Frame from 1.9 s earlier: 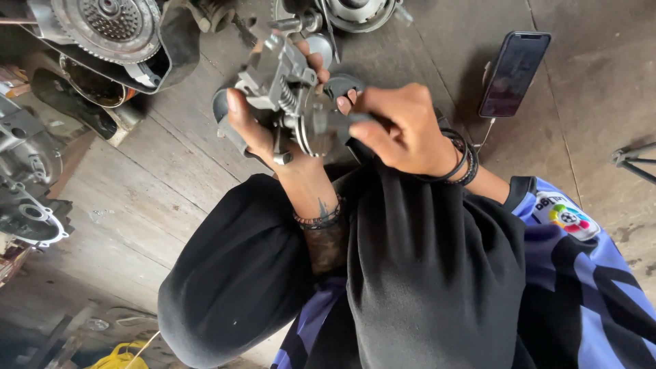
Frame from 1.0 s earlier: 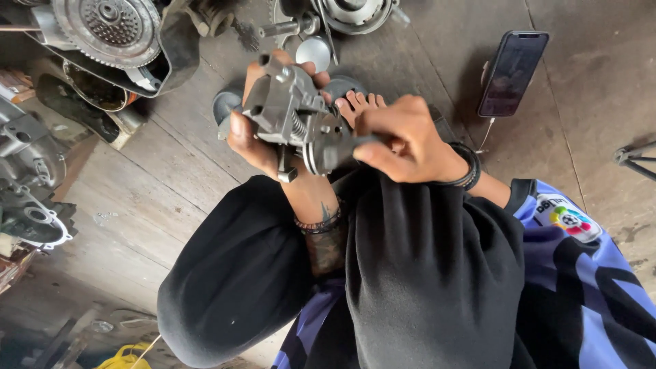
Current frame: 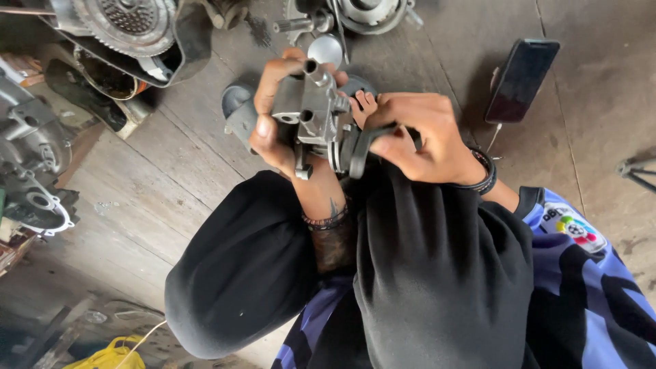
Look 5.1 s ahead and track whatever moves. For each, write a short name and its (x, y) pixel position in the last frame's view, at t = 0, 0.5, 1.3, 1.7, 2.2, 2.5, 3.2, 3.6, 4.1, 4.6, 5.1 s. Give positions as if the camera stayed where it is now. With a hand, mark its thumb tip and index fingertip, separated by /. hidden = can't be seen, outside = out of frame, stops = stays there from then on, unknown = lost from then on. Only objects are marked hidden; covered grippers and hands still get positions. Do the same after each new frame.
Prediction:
grey metal gear selector housing with spring: (313, 115) (299, 116) (239, 138) (248, 148) (243, 150) (262, 147) (281, 166) (257, 179) (254, 201) (262, 185) (191, 152)
small black cleaning brush: (377, 134) (370, 153) (323, 132) (395, 97) (494, 101) (481, 102) (342, 126) (361, 159) (331, 194) (341, 184) (323, 151)
left hand: (264, 123)/(312, 70) (248, 121)/(293, 67) (180, 149)/(197, 102) (221, 165)/(248, 113) (261, 160)/(287, 109) (264, 164)/(284, 110) (254, 186)/(265, 124) (236, 198)/(245, 136) (216, 237)/(231, 170) (194, 222)/(232, 144) (233, 157)/(98, 129)
right hand: (374, 141)/(375, 134) (370, 149)/(378, 149) (346, 145)/(320, 109) (404, 106)/(399, 100) (489, 106)/(487, 99) (476, 114)/(476, 105) (356, 139)/(347, 121) (362, 160)/(354, 146) (331, 194)/(324, 181) (340, 197)/(333, 186) (313, 157)/(335, 135)

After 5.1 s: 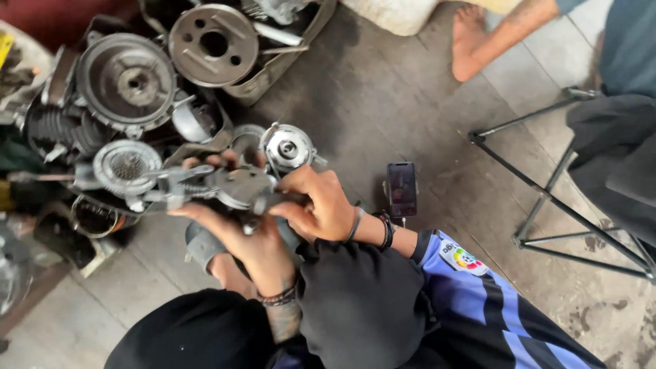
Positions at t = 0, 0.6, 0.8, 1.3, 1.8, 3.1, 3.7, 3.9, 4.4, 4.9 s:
grey metal gear selector housing with spring: (217, 191) (231, 200) (238, 202) (274, 189) (254, 205) (196, 266) (151, 297) (164, 278) (167, 252) (160, 268)
small black cleaning brush: (284, 199) (291, 187) (297, 186) (320, 186) (320, 178) (307, 171) (266, 195) (259, 218) (282, 212) (279, 202)
left hand: (237, 197)/(182, 175) (250, 197)/(206, 196) (274, 197)/(209, 197) (309, 184)/(245, 167) (291, 213)/(231, 188) (218, 269)/(169, 250) (178, 294)/(130, 272) (195, 280)/(143, 256) (124, 302)/(157, 214) (126, 302)/(151, 234)
right hand: (279, 205)/(289, 188) (288, 192)/(296, 183) (292, 189)/(300, 183) (313, 187)/(310, 187) (330, 177)/(312, 180) (308, 174)/(302, 173) (267, 188)/(276, 200) (256, 211)/(269, 222) (299, 213)/(280, 204) (301, 200)/(291, 191)

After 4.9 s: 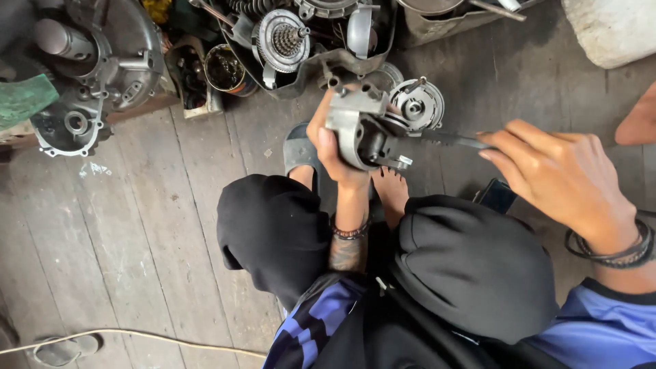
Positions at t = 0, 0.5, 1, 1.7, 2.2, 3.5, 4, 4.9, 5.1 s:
grey metal gear selector housing with spring: (364, 127) (380, 131) (386, 133) (388, 128) (383, 131) (377, 127) (400, 114) (408, 116) (401, 113)
small black cleaning brush: (466, 142) (434, 153) (425, 153) (422, 147) (418, 154) (471, 151) (433, 138) (439, 138) (434, 142)
left hand: (332, 134)/(367, 95) (372, 140)/(381, 102) (370, 139)/(382, 104) (378, 131)/(391, 108) (374, 134)/(381, 107) (352, 124)/(375, 100) (409, 120)/(393, 100) (413, 122)/(400, 100) (405, 119)/(398, 98)
right hand: (493, 154)/(489, 140) (453, 159)/(446, 149) (446, 161)/(440, 150) (430, 158)/(431, 154) (441, 160)/(433, 149) (482, 156)/(479, 148) (438, 136)/(444, 136) (449, 140)/(453, 137) (448, 142)/(457, 143)

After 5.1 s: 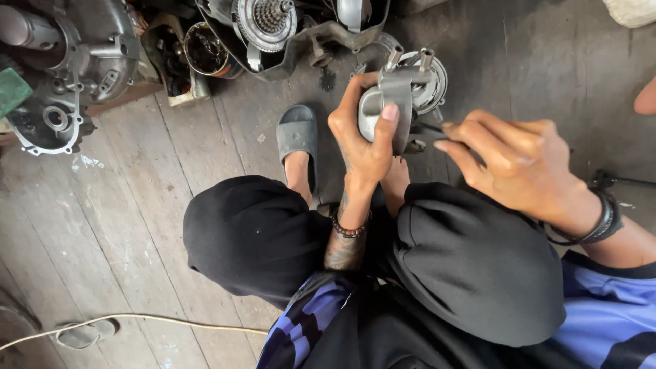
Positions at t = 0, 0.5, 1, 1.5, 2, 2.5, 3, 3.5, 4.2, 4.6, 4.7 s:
grey metal gear selector housing with spring: (392, 101) (406, 105) (387, 97) (379, 106) (411, 108) (386, 114) (402, 121) (410, 111) (418, 120) (402, 124) (400, 129)
small black cleaning brush: (433, 131) (440, 128) (436, 122) (513, 102) (443, 133) (440, 134) (426, 138) (427, 134) (440, 146) (425, 145) (427, 141)
left hand: (395, 111)/(388, 83) (404, 107)/(396, 84) (390, 99)/(386, 86) (352, 102)/(377, 81) (414, 117)/(409, 87) (379, 129)/(390, 87) (402, 139)/(402, 93) (403, 120)/(410, 87) (428, 135)/(420, 91) (416, 153)/(400, 98) (415, 158)/(396, 103)
right hand: (450, 131)/(459, 132) (452, 126)/(461, 127) (443, 129)/(456, 131) (513, 107)/(532, 109) (454, 133)/(461, 129) (455, 135)/(466, 133) (437, 141)/(437, 146) (440, 139)/(450, 136) (441, 136)/(448, 174) (440, 140)/(446, 178) (437, 142)/(437, 180)

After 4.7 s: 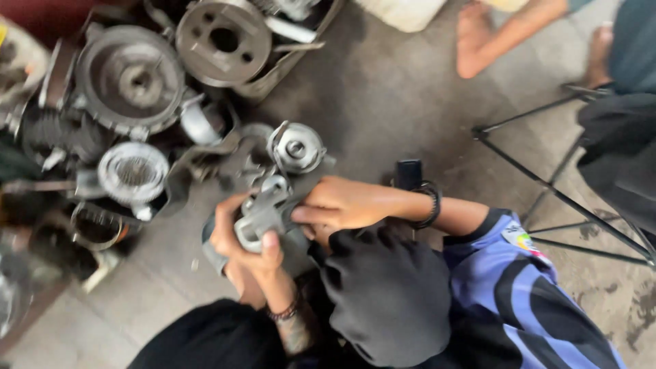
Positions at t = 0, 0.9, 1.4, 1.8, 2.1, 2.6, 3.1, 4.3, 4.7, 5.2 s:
grey metal gear selector housing with spring: (263, 216) (212, 218) (243, 202) (230, 197) (241, 199) (237, 208) (242, 227) (256, 260) (246, 241) (233, 219)
small black cleaning brush: (291, 212) (327, 158) (286, 197) (289, 171) (282, 157) (319, 136) (295, 147) (283, 197) (299, 134) (268, 176)
left hand: (281, 236)/(254, 195) (215, 228)/(203, 199) (232, 205)/(233, 184) (221, 204)/(216, 184) (237, 200)/(239, 183) (229, 216)/(233, 187) (231, 240)/(241, 201) (275, 268)/(250, 228) (294, 243)/(229, 219) (270, 205)/(204, 213)
right hand: (296, 211)/(320, 236) (332, 153)/(343, 182) (285, 198)/(288, 199) (294, 176)/(297, 167) (287, 154)/(286, 151) (310, 139)/(314, 134) (295, 151)/(300, 141) (249, 165)/(272, 171) (296, 149)/(293, 127) (269, 187)/(284, 171)

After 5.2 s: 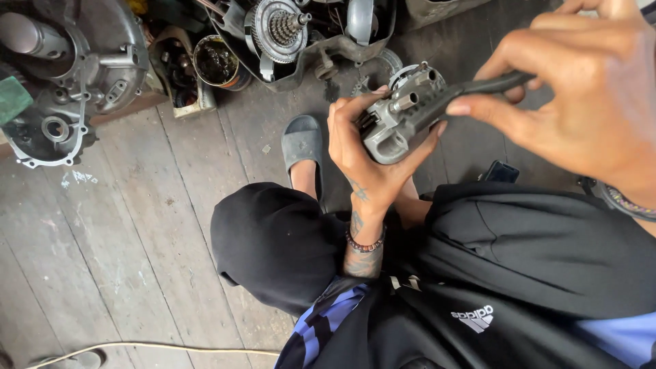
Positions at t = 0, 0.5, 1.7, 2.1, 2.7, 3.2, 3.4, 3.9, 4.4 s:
grey metal gear selector housing with spring: (398, 119) (405, 121) (433, 114) (435, 113) (443, 110) (429, 111) (431, 108) (441, 101) (442, 101)
small black cleaning brush: (463, 92) (541, 67) (582, 108) (504, 196) (473, 127) (452, 125) (453, 119) (438, 136) (442, 131)
left hand: (439, 125)/(380, 96) (442, 141)/(400, 93) (424, 93)/(435, 93) (426, 92)/(431, 85) (449, 101)/(443, 99) (427, 98)/(424, 94) (428, 98)/(425, 93) (445, 93)/(435, 91) (456, 99)/(439, 89)
right hand: (452, 105)/(489, 95) (529, 76)/(541, 54) (556, 104)/(560, 103) (499, 204)/(507, 189) (472, 131)/(475, 127) (443, 127)/(457, 129) (447, 121)/(458, 127) (433, 135)/(450, 137) (436, 138)/(449, 133)

